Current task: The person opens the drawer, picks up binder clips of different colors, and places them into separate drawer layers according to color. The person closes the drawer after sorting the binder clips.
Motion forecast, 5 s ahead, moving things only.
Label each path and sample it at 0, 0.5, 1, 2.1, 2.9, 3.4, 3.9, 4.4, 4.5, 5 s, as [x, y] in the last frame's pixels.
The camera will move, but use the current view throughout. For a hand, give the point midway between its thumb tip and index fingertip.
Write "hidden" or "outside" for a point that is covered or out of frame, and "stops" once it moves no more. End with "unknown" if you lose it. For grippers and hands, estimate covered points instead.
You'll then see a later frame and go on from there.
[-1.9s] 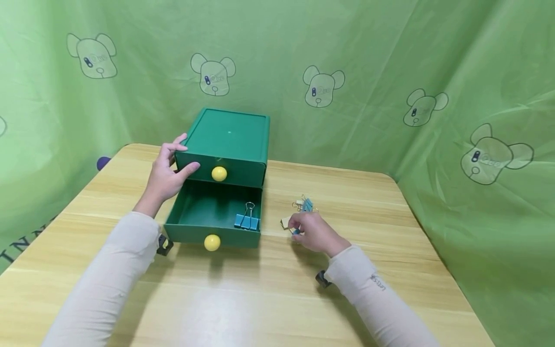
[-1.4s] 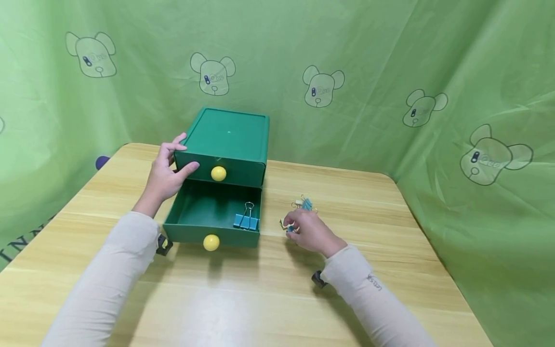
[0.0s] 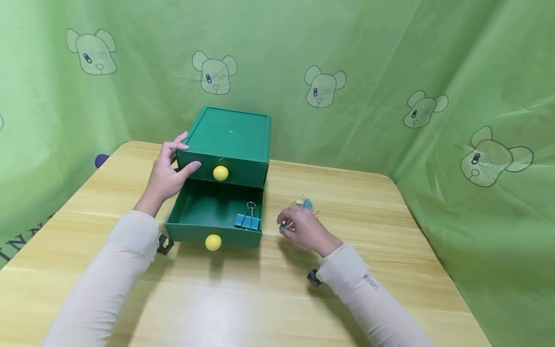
small blue binder clip: [283, 226] [276, 218] [267, 207] [249, 226] stops
right hand: [293, 226] [287, 218] [278, 209] [270, 197] [313, 198] [317, 207] stops

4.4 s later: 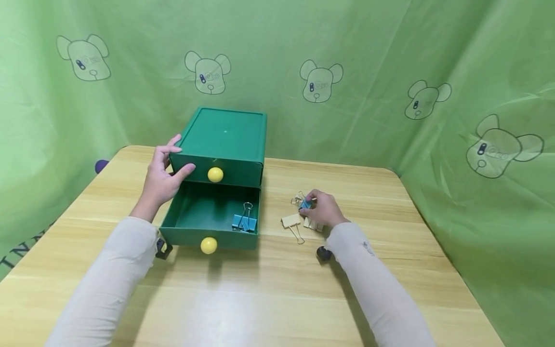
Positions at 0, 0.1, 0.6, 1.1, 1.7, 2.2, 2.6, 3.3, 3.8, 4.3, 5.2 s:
large blue binder clip: [305, 204] [305, 204] [305, 203] [301, 200] [294, 199] [287, 197] [281, 197] [268, 196] [258, 199] [252, 201] [222, 220]
right hand: [316, 206] [317, 206] [316, 205] [312, 203] [306, 202] [300, 203] [294, 204] [281, 205] [272, 208] [265, 209] [272, 205]

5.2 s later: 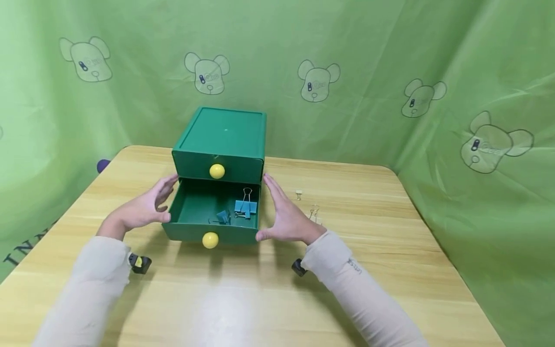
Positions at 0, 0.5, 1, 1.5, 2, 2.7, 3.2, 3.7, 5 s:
green drawer with yellow knob: [211, 233] [212, 228] [219, 197] stops
green drawer with yellow knob: hidden hidden [220, 214] [220, 214] [219, 211] [213, 249] [213, 248] [212, 262] [213, 263]
left hand: [193, 189] [192, 195] [196, 182] [196, 160] [215, 156] stops
right hand: [271, 201] [271, 202] [272, 187] [267, 197] [234, 218] [228, 266] [226, 264] [226, 280] [294, 210]

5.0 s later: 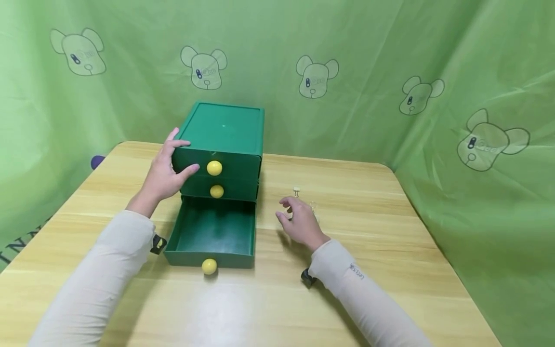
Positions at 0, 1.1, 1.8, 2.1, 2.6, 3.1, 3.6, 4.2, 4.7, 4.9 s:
large yellow binder clip: hidden [283, 217] [280, 215] [279, 214] [278, 213] [276, 213] [273, 212] [269, 212] [265, 213] [263, 213]
right hand: [291, 207] [293, 217] [290, 215] [289, 214] [288, 213] [286, 213] [282, 213] [278, 212] [275, 213] [273, 213]

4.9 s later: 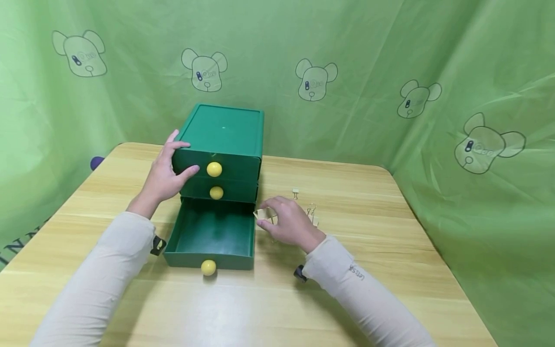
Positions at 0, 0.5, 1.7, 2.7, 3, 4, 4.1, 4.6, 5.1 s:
large yellow binder clip: [263, 214] [256, 213] [242, 213] [234, 225] stops
right hand: [272, 214] [266, 213] [252, 214] [254, 211] [269, 207] [312, 207] [312, 208] [316, 217] [313, 215]

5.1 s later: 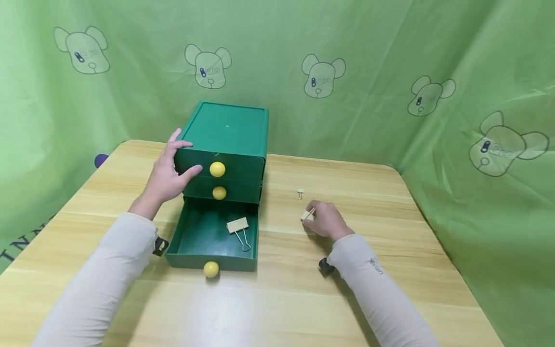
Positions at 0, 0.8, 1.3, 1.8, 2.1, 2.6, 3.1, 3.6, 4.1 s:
large yellow binder clip: [308, 215] [300, 209] [290, 207] [277, 208] [269, 208] [259, 208] [248, 209] [242, 248] [242, 248]
right hand: [318, 216] [309, 208] [301, 206] [288, 207] [281, 207] [270, 207] [259, 209] [260, 204] [290, 198]

